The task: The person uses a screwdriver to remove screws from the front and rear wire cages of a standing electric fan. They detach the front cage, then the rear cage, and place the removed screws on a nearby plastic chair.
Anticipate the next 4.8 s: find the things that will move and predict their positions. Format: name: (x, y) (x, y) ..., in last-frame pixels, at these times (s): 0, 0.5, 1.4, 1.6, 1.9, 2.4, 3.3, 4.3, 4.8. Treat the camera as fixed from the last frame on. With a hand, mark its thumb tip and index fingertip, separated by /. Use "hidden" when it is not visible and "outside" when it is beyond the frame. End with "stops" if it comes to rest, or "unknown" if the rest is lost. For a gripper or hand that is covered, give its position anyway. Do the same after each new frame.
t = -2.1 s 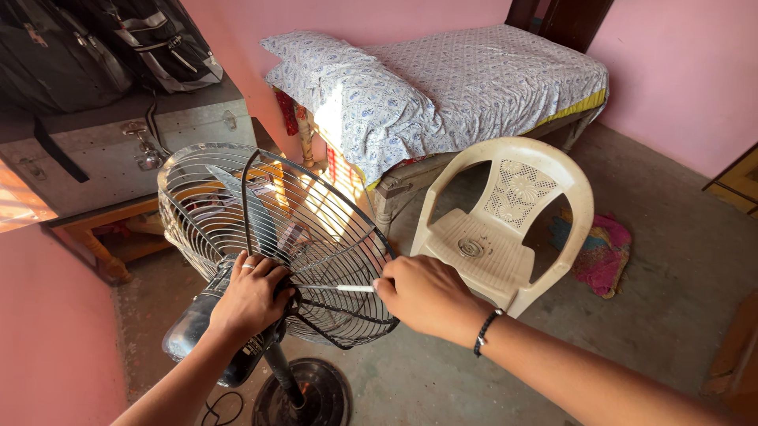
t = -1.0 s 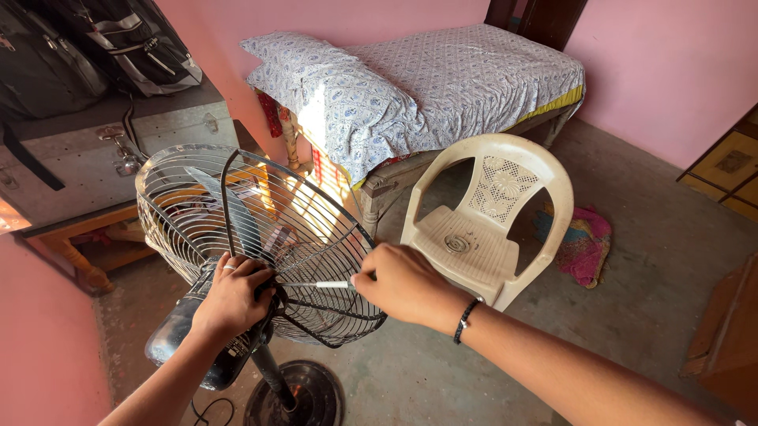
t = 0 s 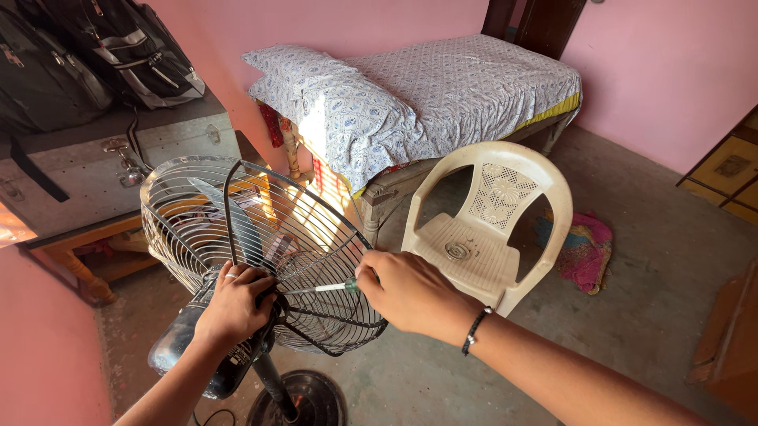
long screwdriver with green handle: (334, 286) (331, 277) (334, 282) (332, 279) (324, 277) (327, 278) (329, 278) (336, 286) (228, 270)
right hand: (359, 276)/(369, 278) (371, 279)/(359, 266) (366, 282)/(363, 264) (374, 287)/(355, 274) (365, 284)/(363, 265) (366, 279)/(352, 256) (373, 279)/(374, 263) (391, 291)/(405, 266) (316, 261)/(297, 235)

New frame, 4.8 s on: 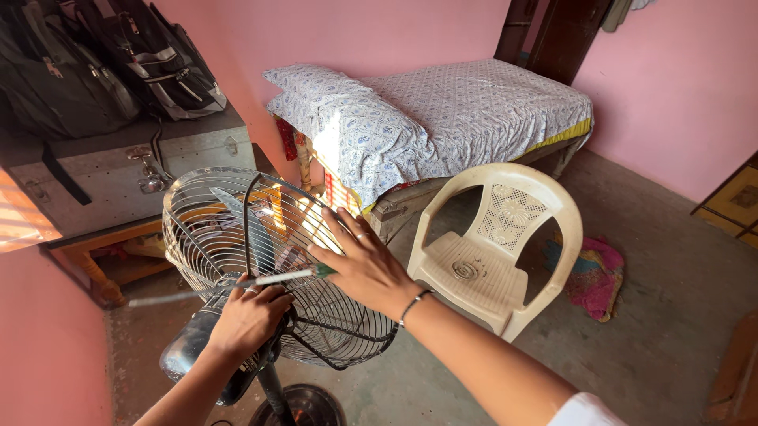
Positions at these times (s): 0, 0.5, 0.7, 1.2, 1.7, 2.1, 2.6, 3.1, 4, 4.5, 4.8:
long screwdriver with green handle: (246, 283) (247, 271) (246, 273) (249, 276) (254, 281) (254, 287) (254, 289) (257, 289) stops
left hand: (279, 308)/(291, 293) (282, 312)/(291, 295) (280, 314)/(290, 295) (275, 313)/(288, 298) (269, 313)/(294, 293) (272, 316)/(286, 297) (273, 313)/(289, 298) (277, 314)/(282, 305) (277, 312)/(281, 305) (278, 314)/(285, 303) (295, 322)/(302, 304)
right hand: (331, 278)/(314, 251) (323, 275)/(314, 249) (323, 274)/(316, 249) (322, 273)/(315, 253) (324, 275)/(317, 257) (328, 272)/(321, 262) (327, 273)/(322, 263) stops

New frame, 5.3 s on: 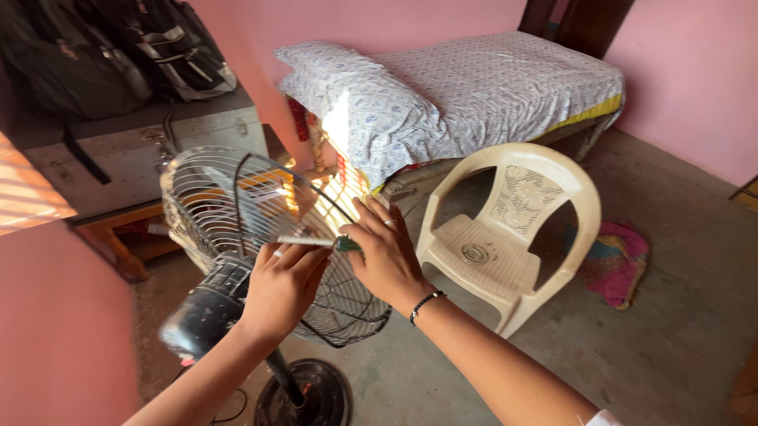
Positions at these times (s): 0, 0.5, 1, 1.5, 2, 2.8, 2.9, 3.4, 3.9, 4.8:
long screwdriver with green handle: (306, 240) (423, 181) (521, 161) (534, 157) (514, 180) (506, 255) (504, 259) (507, 247) (501, 192) (414, 163)
left hand: (326, 264)/(326, 250) (454, 215)/(455, 207) (537, 187)/(539, 182) (543, 178)/(546, 173) (524, 202)/(525, 200) (502, 283)/(503, 283) (501, 286)/(501, 286) (508, 269)/(509, 247) (526, 218)/(523, 189) (459, 182)/(440, 130)
right hand: (350, 247)/(345, 232) (476, 216)/(476, 203) (567, 198)/(567, 188) (571, 194)/(573, 185) (539, 206)/(540, 203) (518, 277)/(518, 276) (517, 281)/(517, 280) (526, 270)/(527, 262) (534, 221)/(535, 200) (476, 185)/(473, 159)

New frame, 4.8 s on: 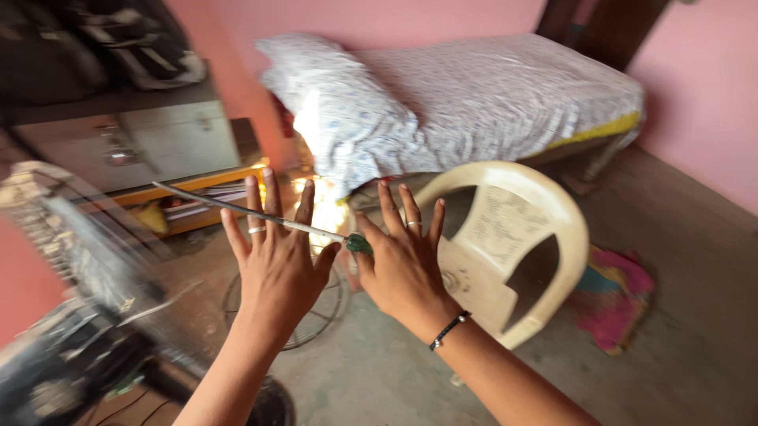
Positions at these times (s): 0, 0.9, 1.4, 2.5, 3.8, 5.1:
long screwdriver with green handle: (275, 220) (21, 301) (97, 269) (7, 246) (34, 251) (33, 254)
left hand: (338, 245)/(308, 182) (66, 340)/(28, 311) (85, 324)/(76, 305) (86, 295)/(90, 295) (53, 260)/(74, 255) (51, 258)/(68, 258)
right hand: (358, 250)/(359, 216) (116, 280)/(113, 275) (85, 250)/(79, 222) outside outside outside

